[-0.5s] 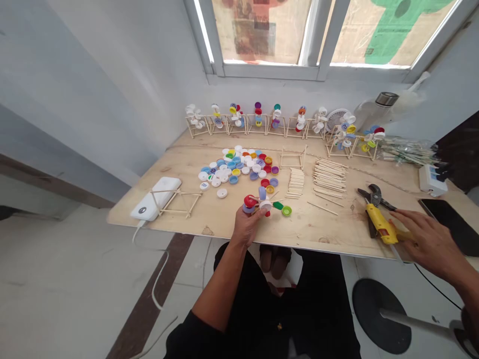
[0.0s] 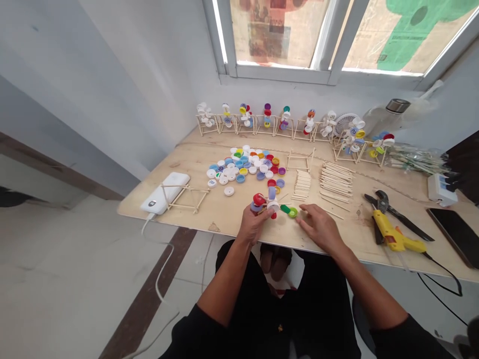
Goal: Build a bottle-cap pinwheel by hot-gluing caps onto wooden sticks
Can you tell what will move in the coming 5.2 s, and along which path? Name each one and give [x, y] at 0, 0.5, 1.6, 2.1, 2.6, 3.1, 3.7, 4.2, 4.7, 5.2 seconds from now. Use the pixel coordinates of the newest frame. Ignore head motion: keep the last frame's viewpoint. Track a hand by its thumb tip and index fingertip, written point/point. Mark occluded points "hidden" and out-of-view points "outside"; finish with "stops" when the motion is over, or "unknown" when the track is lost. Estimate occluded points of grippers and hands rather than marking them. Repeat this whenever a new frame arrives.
bottle-cap pinwheel: [271, 206] [272, 204] [274, 206] [275, 207] [274, 206] [273, 205] [273, 204] [274, 206] [278, 212] [279, 216]
lime green bottle cap: [293, 212] [305, 203] [292, 205] [292, 206] [291, 205] [290, 205] [290, 207] [290, 206] [296, 216] [292, 227]
left hand: [274, 211]/[270, 204] [276, 211]/[272, 203] [278, 213]/[274, 205] [278, 214]/[275, 207] [277, 212]/[274, 205] [275, 210]/[272, 206] [275, 210]/[273, 205] [275, 210]/[273, 205] [281, 218]/[279, 210] [276, 215]/[278, 210]
right hand: [298, 219]/[298, 208] [303, 209]/[301, 201] [291, 210]/[288, 203] [291, 210]/[290, 206] [295, 209]/[293, 198] [293, 212]/[289, 206] [292, 210]/[289, 209] [292, 210]/[289, 210] [300, 212]/[296, 205] [290, 218]/[288, 221]

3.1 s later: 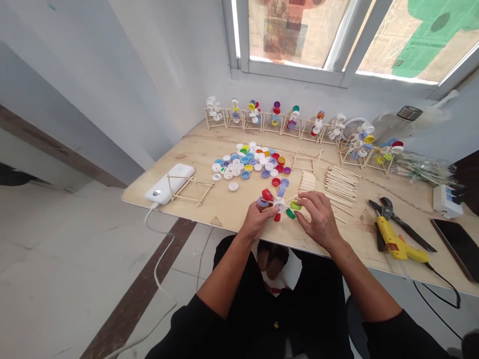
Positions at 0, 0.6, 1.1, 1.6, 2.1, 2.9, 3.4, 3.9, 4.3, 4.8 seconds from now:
bottle-cap pinwheel: [278, 203] [278, 203] [279, 205] [283, 211] [284, 215] [274, 207] [261, 195] [261, 198] [261, 197] [265, 197]
lime green bottle cap: [296, 205] [295, 207] [295, 206] [301, 216] [297, 228] [284, 220] [275, 205] [274, 206] [273, 207] [278, 207]
amber yellow bottle cap: [280, 189] [280, 189] [280, 189] [280, 189] [280, 189] [280, 189] [280, 189] [279, 192] [287, 196] [348, 305]
left hand: [280, 209]/[276, 205] [280, 209]/[278, 204] [280, 209]/[278, 204] [286, 217]/[284, 209] [282, 214]/[283, 209] [275, 211]/[274, 203] [262, 197]/[261, 195] [260, 198]/[260, 195] [261, 198]/[261, 197] [266, 197]/[265, 195]
right hand: [298, 212]/[294, 206] [297, 210]/[293, 209] [297, 210]/[294, 210] [306, 213]/[302, 205] [295, 218]/[292, 221] [285, 212]/[282, 216] [288, 193]/[285, 191] [280, 191]/[280, 191] [290, 200]/[290, 202] [353, 295]/[351, 289]

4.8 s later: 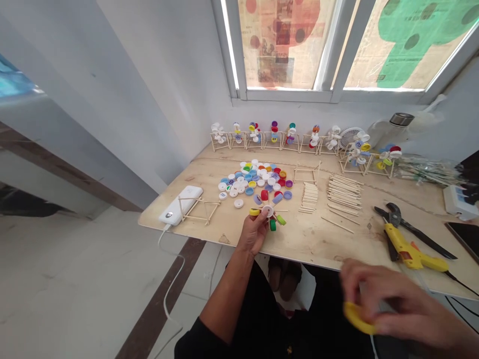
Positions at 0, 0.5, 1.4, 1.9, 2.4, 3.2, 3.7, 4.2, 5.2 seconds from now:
bottle-cap pinwheel: [268, 211] [276, 212] [281, 221] stops
yellow hot glue gun: [404, 247] [404, 247] [401, 243] [402, 246] [399, 252] [325, 250] [323, 249] [323, 249] [328, 252]
lime green bottle cap: [281, 220] [288, 220] [293, 229] stops
amber yellow bottle cap: [359, 318] [368, 244] [311, 235] stops
left hand: [268, 211]/[268, 209] [276, 213]/[275, 209] [282, 225]/[278, 218] stops
right hand: [363, 308]/[361, 301] [380, 259]/[376, 254] [388, 245]/[383, 232] [413, 259]/[403, 240] [383, 257]/[382, 248] [318, 254]/[328, 263] [316, 253]/[326, 260] [317, 253]/[328, 262] [323, 256]/[333, 265]

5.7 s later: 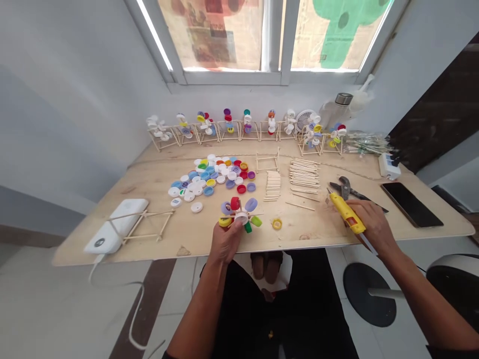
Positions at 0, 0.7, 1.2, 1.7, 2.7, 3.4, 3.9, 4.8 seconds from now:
amber yellow bottle cap: [277, 223] [277, 223] [277, 223] [274, 223] [277, 206] [258, 211] stops
right hand: [348, 218]/[343, 209] [361, 221]/[354, 207] [292, 228]/[287, 220] [277, 228]/[276, 230] [279, 210]/[276, 207] [264, 219]/[254, 215] [261, 218]/[253, 214] [259, 218]/[255, 216]

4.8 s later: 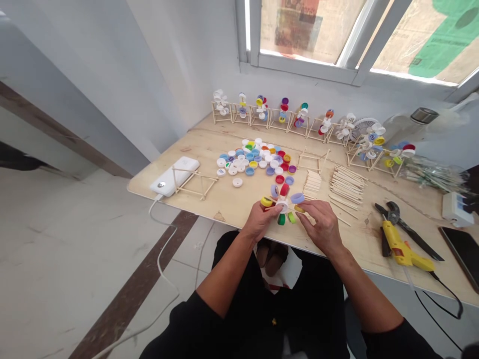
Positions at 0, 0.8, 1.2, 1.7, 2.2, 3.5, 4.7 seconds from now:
bottle-cap pinwheel: [282, 204] [284, 206] [284, 206] [284, 205] [295, 215] [278, 209] [274, 209]
long wooden stick: [344, 221] [344, 221] [344, 221] [344, 221] [344, 221] [335, 217] [335, 214]
left hand: [283, 208]/[282, 203] [283, 209]/[281, 204] [283, 210]/[281, 203] [284, 210]/[281, 203] [297, 229]/[293, 216] [278, 211]/[276, 207] [274, 211]/[271, 205]
right hand: [299, 214]/[297, 210] [300, 215]/[296, 212] [300, 215]/[296, 212] [305, 220]/[305, 205] [308, 227]/[311, 202] [340, 221]/[338, 219] [341, 224]/[340, 226]

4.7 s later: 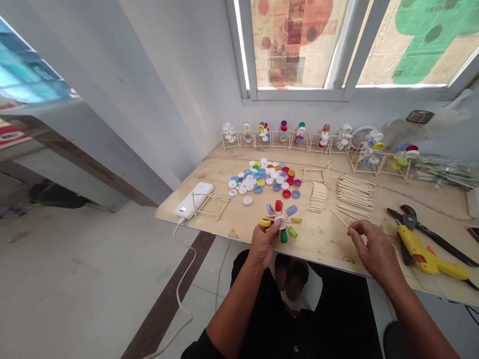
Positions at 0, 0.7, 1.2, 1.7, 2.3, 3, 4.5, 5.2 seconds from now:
bottle-cap pinwheel: [281, 221] [281, 222] [282, 220] [286, 222] [313, 228] [308, 226] [322, 220] [326, 206]
lime green bottle cap: [293, 231] [294, 228] [294, 226] [295, 226] [298, 233] [301, 243] [319, 239] [322, 220]
long wooden stick: [343, 221] [300, 235] [300, 233] [299, 232] [302, 224] [321, 229] [334, 218] [335, 204]
left hand: [280, 222]/[278, 218] [283, 226]/[279, 221] [286, 227]/[279, 220] [291, 229]/[282, 216] [288, 226]/[287, 217] [301, 217]/[298, 220] [311, 212]/[312, 221] [315, 193]/[317, 206]
right hand: [349, 231]/[349, 232] [308, 242]/[304, 244] [308, 242]/[303, 246] [305, 237]/[302, 239] [325, 234]/[322, 235] [326, 233]/[323, 231] [339, 220]/[335, 221] [339, 210]/[335, 209]

